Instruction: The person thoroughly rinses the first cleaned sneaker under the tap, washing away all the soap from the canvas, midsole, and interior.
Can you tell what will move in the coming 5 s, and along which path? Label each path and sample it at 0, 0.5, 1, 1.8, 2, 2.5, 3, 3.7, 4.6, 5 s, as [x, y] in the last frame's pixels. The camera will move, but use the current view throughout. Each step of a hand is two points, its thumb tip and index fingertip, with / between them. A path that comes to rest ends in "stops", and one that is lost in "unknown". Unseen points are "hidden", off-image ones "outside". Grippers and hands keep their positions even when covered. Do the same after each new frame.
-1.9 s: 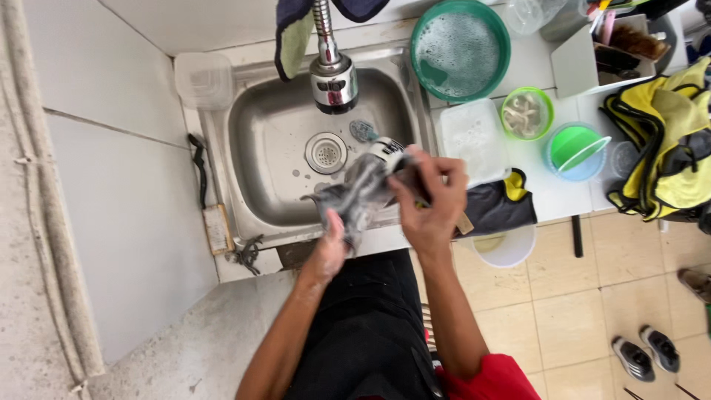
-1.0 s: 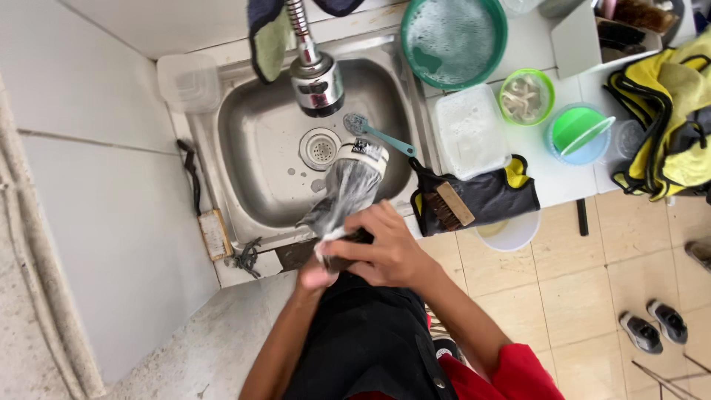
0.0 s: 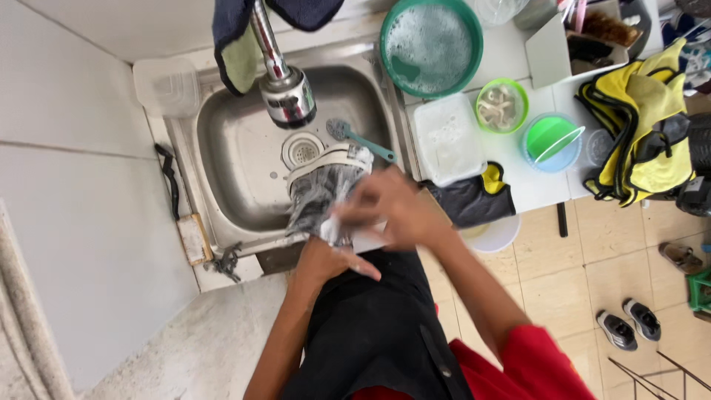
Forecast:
black canvas sneaker with white sole: [325, 191] [334, 189] [307, 183] [283, 169] [280, 171] [284, 183] [268, 189] [286, 176] [279, 178] [299, 187]
white-bristled shoe brush with dark back: [358, 214] [368, 176] [388, 208] [376, 217] stops
left hand: [388, 277]/[364, 193] [396, 254]/[359, 186] [279, 181]/[276, 201] [358, 188]/[352, 182] [351, 193]/[346, 186] [356, 187]/[346, 188] [331, 165]/[325, 155] [283, 152]/[280, 148] [305, 197]/[302, 179] [280, 178]/[250, 174]
right hand: [356, 227]/[336, 220] [355, 193]/[361, 158] [374, 219]/[384, 196] [364, 185]/[369, 188] [335, 135]/[326, 133] [290, 35]/[278, 10] [289, 143]/[288, 156] [272, 138]/[280, 167] [277, 153]/[284, 174] [288, 169]/[282, 172]

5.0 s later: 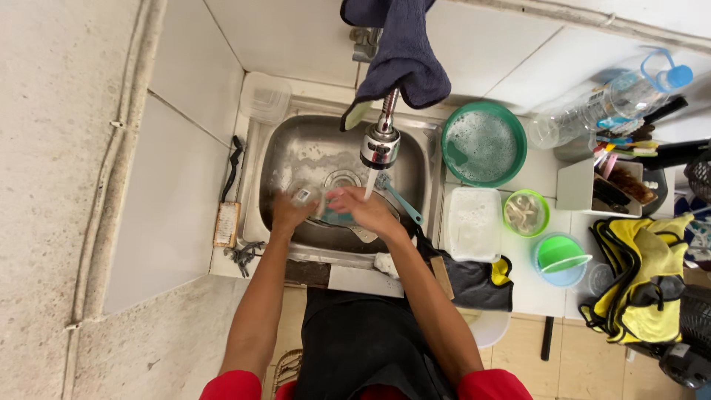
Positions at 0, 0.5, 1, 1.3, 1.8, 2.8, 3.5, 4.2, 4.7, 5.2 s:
black canvas sneaker with white sole: [331, 213] [341, 213] [336, 208] [341, 207] [334, 218] [336, 216] [354, 203] [330, 206] [325, 201] [328, 215]
left hand: [317, 199]/[292, 187] [335, 212]/[330, 178] [357, 197]/[361, 181] [352, 184]/[349, 199] [377, 228]/[377, 208] [316, 172]/[326, 194] [347, 175]/[356, 181] [364, 221]/[359, 217] [348, 202]/[343, 204] [337, 213]/[335, 213]
right hand: [340, 194]/[332, 195] [346, 185]/[328, 197] [334, 183]/[330, 211] [349, 180]/[344, 203] [342, 184]/[346, 190] [341, 188]/[338, 205] [355, 190]/[347, 203] [364, 221]/[364, 223] [345, 195]/[334, 194] [334, 196]/[320, 202]

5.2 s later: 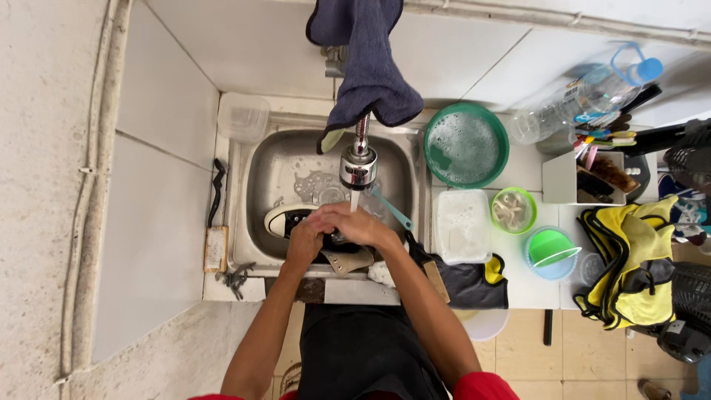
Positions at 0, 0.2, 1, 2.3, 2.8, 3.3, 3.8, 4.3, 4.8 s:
black canvas sneaker with white sole: [318, 230] [322, 229] [316, 221] [326, 215] [310, 218] [310, 218] [310, 218] [310, 218] [318, 222]
teal long-handled brush: [391, 208] [391, 208] [391, 208] [391, 208] [367, 213] [373, 245] [344, 231] [346, 224] [346, 233]
left hand: [327, 227]/[325, 226] [333, 221]/[330, 223] [361, 226]/[355, 215] [315, 198]/[320, 216] [261, 183]/[239, 174] [336, 189]/[349, 209] [303, 211]/[321, 212] [301, 200]/[321, 207] [327, 230]/[303, 216]
right hand: [321, 215]/[307, 222] [348, 219]/[358, 227] [324, 208]/[315, 219] [343, 203]/[352, 204] [379, 221]/[374, 216] [370, 235]/[361, 236] [329, 202]/[318, 207] [364, 239]/[362, 224] [357, 235]/[354, 233]

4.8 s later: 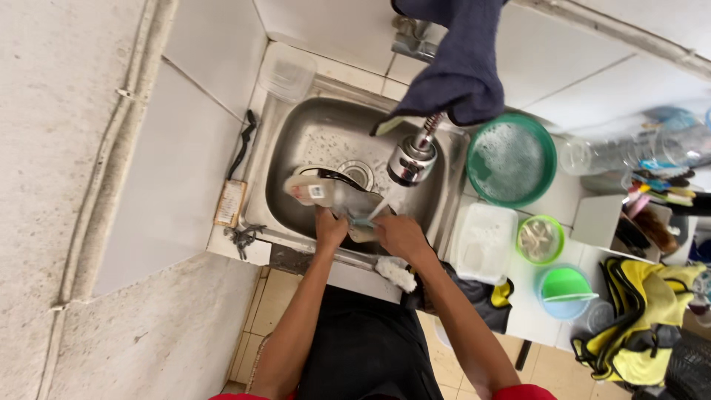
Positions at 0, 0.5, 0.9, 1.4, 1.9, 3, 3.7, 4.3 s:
black canvas sneaker with white sole: [338, 202] [327, 180] [331, 176] [329, 180] [338, 174] [353, 170] [347, 156] [370, 182]
teal long-handled brush: [364, 221] [338, 192] [345, 200] [337, 191] [350, 201] [378, 210] [361, 207] [348, 205]
left hand: [343, 212]/[322, 191] [331, 186]/[306, 191] [322, 179]/[308, 183] [319, 188]/[307, 190] [336, 187]/[322, 187] [378, 204]/[348, 187] [350, 184]/[338, 171] [329, 187]/[339, 180]
right hand: [376, 226]/[373, 223] [336, 203]/[340, 214] [353, 194]/[350, 205] [339, 205]/[334, 210] [352, 212]/[354, 209] [391, 216]/[384, 217] [345, 218]/[349, 214] [359, 212]/[361, 218]

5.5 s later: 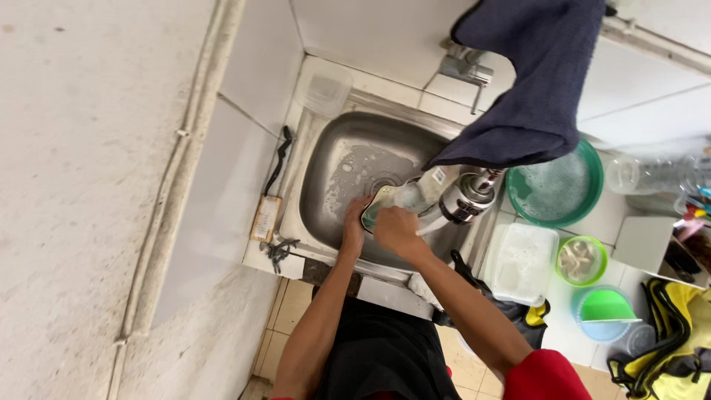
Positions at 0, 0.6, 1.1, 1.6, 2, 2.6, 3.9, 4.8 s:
black canvas sneaker with white sole: [400, 200] [403, 199] [399, 202] [396, 201] [395, 203] [384, 206] [375, 217] [385, 220]
teal long-handled brush: [371, 218] [388, 214] [377, 221] [367, 208] [369, 212] [375, 213] [373, 225] [384, 236]
left hand: [363, 203]/[375, 194] [352, 198]/[352, 190] [354, 205]/[368, 194] [351, 191]/[363, 185] [349, 192]/[354, 184] [365, 205]/[337, 209] [363, 238]/[362, 241] [346, 191]/[346, 201]
right hand: [383, 228]/[387, 236] [414, 218]/[421, 223] [385, 234]/[394, 241] [368, 231]/[374, 229] [380, 229]/[379, 230] [378, 228]/[377, 234] [376, 245]/[376, 244] [398, 235]/[386, 242]

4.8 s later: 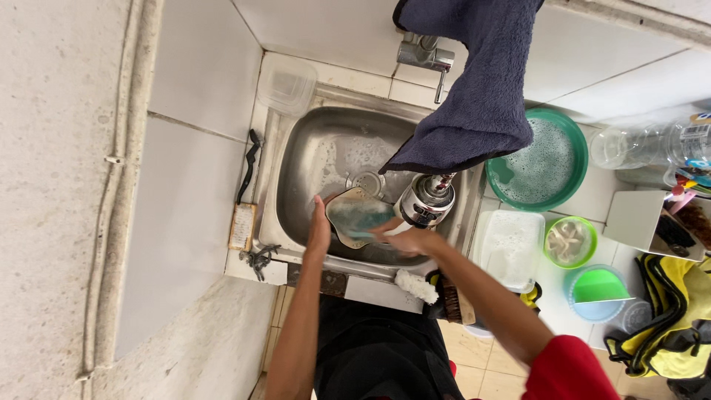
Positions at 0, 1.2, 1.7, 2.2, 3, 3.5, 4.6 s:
black canvas sneaker with white sole: [362, 218] [372, 192] [361, 218] [363, 213] [353, 216] [358, 217] [360, 219]
teal long-handled brush: [364, 233] [380, 224] [368, 219] [359, 214] [344, 215] [368, 220] [315, 235]
left hand: [317, 192]/[323, 200] [361, 219]/[364, 235] [325, 240]/[323, 189] [337, 219]/[329, 181] [335, 223]/[332, 179] [335, 229]/[335, 176] [277, 197]/[303, 172]
right hand: [378, 232]/[368, 239] [397, 239]/[402, 247] [382, 228]/[381, 232] [367, 212]/[371, 228] [342, 217]/[345, 224] [367, 215]/[379, 230] [329, 259]/[320, 235]

